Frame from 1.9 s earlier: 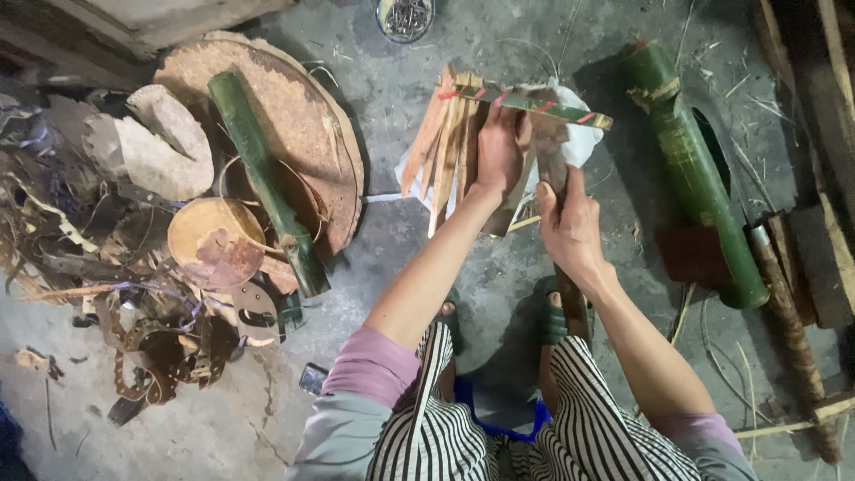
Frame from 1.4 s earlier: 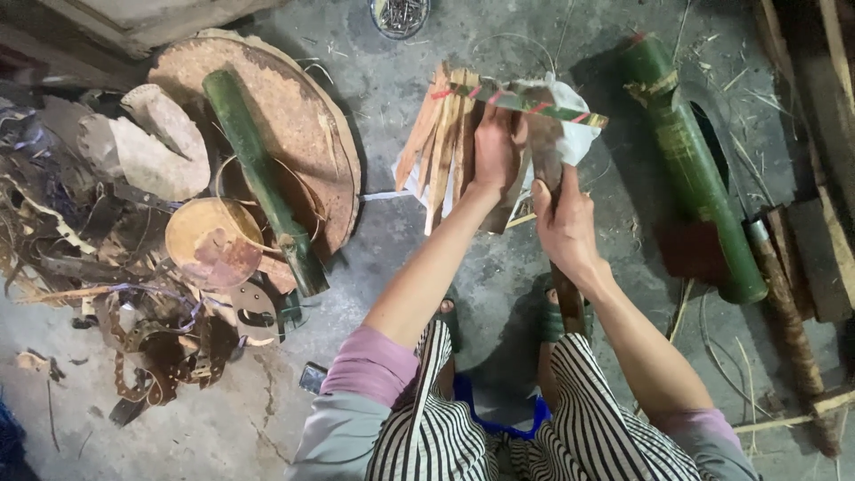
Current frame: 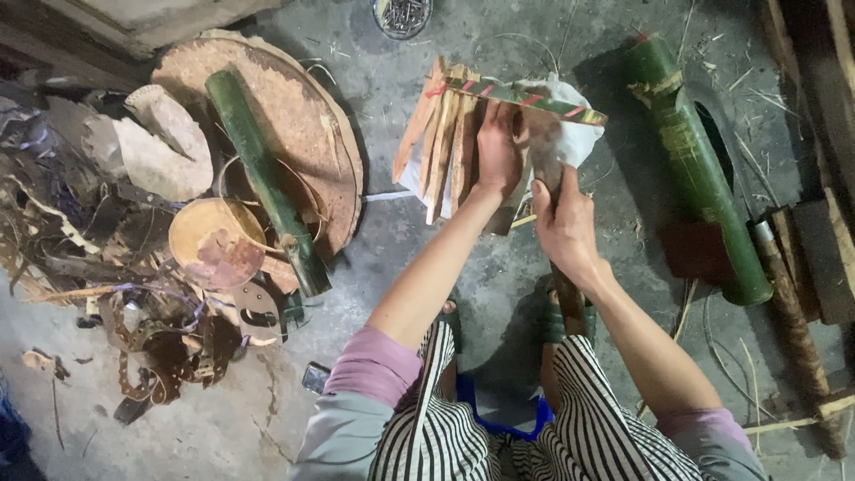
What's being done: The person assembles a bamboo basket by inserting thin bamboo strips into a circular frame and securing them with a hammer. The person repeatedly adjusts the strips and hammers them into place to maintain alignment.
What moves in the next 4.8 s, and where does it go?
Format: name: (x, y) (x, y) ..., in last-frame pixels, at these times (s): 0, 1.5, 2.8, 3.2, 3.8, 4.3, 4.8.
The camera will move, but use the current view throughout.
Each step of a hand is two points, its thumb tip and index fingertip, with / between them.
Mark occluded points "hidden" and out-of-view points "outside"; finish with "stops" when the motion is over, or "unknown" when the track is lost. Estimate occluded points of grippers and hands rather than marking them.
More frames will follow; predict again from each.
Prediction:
hammer with wooden handle: (550, 180) (660, 224) stops
left hand: (529, 116)/(531, 113) (529, 120)/(527, 123) (524, 120)/(525, 107) (523, 118)/(523, 109) (515, 122)/(522, 120) (515, 128)/(521, 131) (526, 116)/(521, 115)
right hand: (537, 187)/(551, 176) (536, 139)/(534, 124) (530, 108)/(529, 112) (534, 109)/(532, 116) (534, 115)/(535, 123) (521, 105)/(525, 113) (535, 155)/(535, 155)

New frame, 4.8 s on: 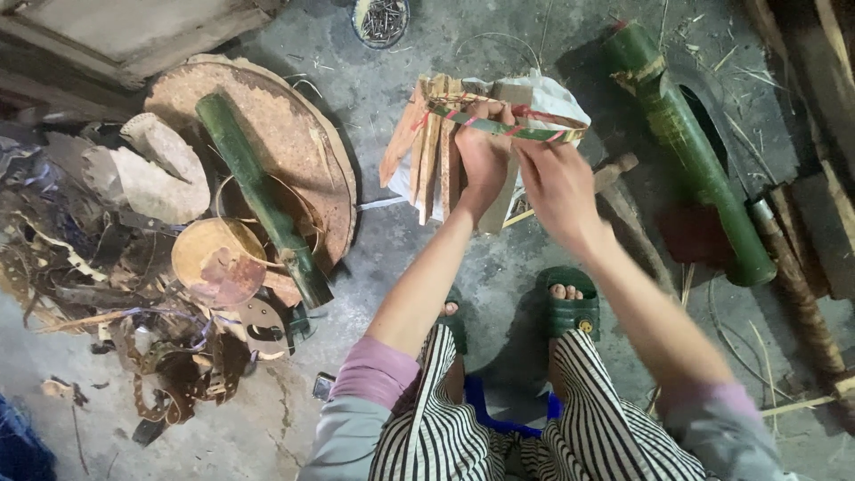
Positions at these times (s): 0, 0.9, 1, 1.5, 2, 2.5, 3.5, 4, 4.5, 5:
hammer with wooden handle: (632, 230) (644, 232) (645, 249) (530, 204) (505, 197) (514, 197) (521, 195) stops
left hand: (508, 112)/(503, 111) (515, 109)/(515, 117) (514, 108)/(513, 118) (514, 125)/(510, 132) (509, 129)/(506, 128) (507, 125)/(504, 123) (503, 129)/(507, 131) (507, 128)/(508, 136) (504, 130)/(506, 128) (504, 120)/(508, 116)
right hand: (519, 151)/(519, 151) (634, 250)/(652, 239) (630, 265)/(650, 253) (525, 210)/(542, 192) (511, 191)/(532, 178) (518, 193)/(540, 177) (523, 191)/(542, 174) (517, 195)/(542, 173) (520, 191)/(542, 176) (521, 189)/(543, 174)

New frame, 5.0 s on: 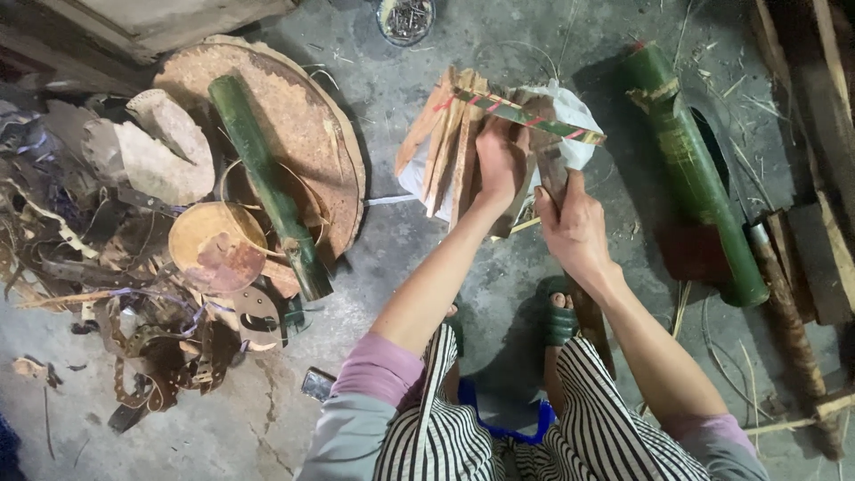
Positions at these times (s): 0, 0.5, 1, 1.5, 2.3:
hammer with wooden handle: (554, 184) (556, 183) (554, 185) (557, 184) (574, 223)
right hand: (538, 189)/(559, 176) (540, 188)/(560, 174) (539, 193)/(561, 175) (539, 190)/(561, 171) (563, 247)/(580, 220)

